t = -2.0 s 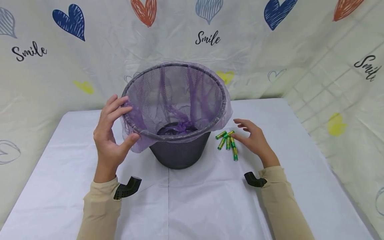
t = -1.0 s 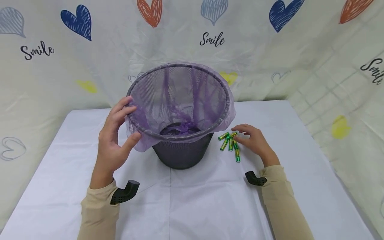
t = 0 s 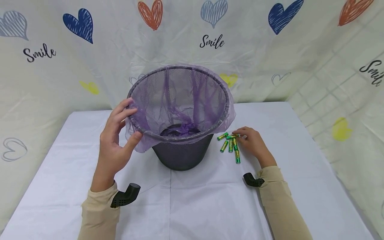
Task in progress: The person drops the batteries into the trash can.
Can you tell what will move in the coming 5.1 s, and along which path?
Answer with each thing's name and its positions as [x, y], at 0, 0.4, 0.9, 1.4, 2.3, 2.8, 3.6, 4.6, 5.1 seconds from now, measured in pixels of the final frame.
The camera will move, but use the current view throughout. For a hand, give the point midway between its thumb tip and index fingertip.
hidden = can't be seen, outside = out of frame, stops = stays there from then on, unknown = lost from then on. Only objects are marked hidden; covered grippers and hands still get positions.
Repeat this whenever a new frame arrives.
green and yellow battery: [232, 137] [233, 136] [236, 133] [236, 133] [239, 126] [240, 124] [246, 116] [250, 110] [249, 107]
right hand: [241, 136] [241, 137] [243, 134] [243, 132] [246, 127] [248, 125] [254, 118] [259, 112] [259, 108]

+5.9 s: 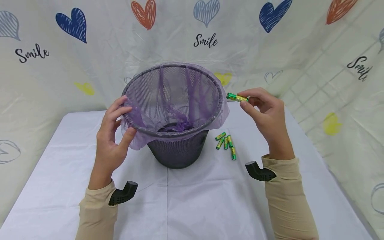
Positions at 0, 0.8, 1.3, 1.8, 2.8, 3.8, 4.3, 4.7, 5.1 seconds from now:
green and yellow battery: [238, 98] [229, 97] [223, 97] [219, 96] hidden hidden hidden hidden hidden
right hand: [247, 99] [238, 96] [233, 97] [230, 95] [234, 95] [242, 102] [244, 107] [246, 110] [243, 115]

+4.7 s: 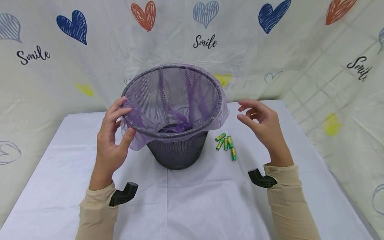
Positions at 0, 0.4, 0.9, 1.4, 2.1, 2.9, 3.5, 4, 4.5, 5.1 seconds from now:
right hand: [245, 111] [243, 116] [243, 121] [244, 124] [243, 127] [242, 131] [241, 135] [239, 138] [236, 140] [234, 141]

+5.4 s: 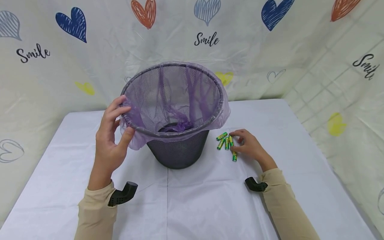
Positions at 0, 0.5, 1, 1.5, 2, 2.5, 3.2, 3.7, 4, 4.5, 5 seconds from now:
green and yellow battery: [231, 141] [232, 140] [231, 138] [232, 136] [233, 134] [233, 132] [236, 128] [238, 126] [239, 125] [240, 125] [243, 125]
right hand: [236, 142] [236, 140] [236, 138] [237, 136] [238, 133] [239, 131] [242, 128] [243, 126] [244, 126] [246, 126] [248, 127]

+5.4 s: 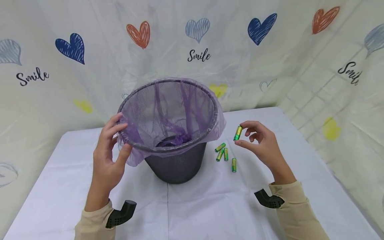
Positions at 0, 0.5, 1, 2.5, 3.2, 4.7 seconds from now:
green and yellow battery: [238, 133] [238, 133] [237, 131] [233, 122] [228, 113] [205, 114]
right hand: [244, 134] [244, 135] [244, 133] [241, 124] [236, 114] [212, 115]

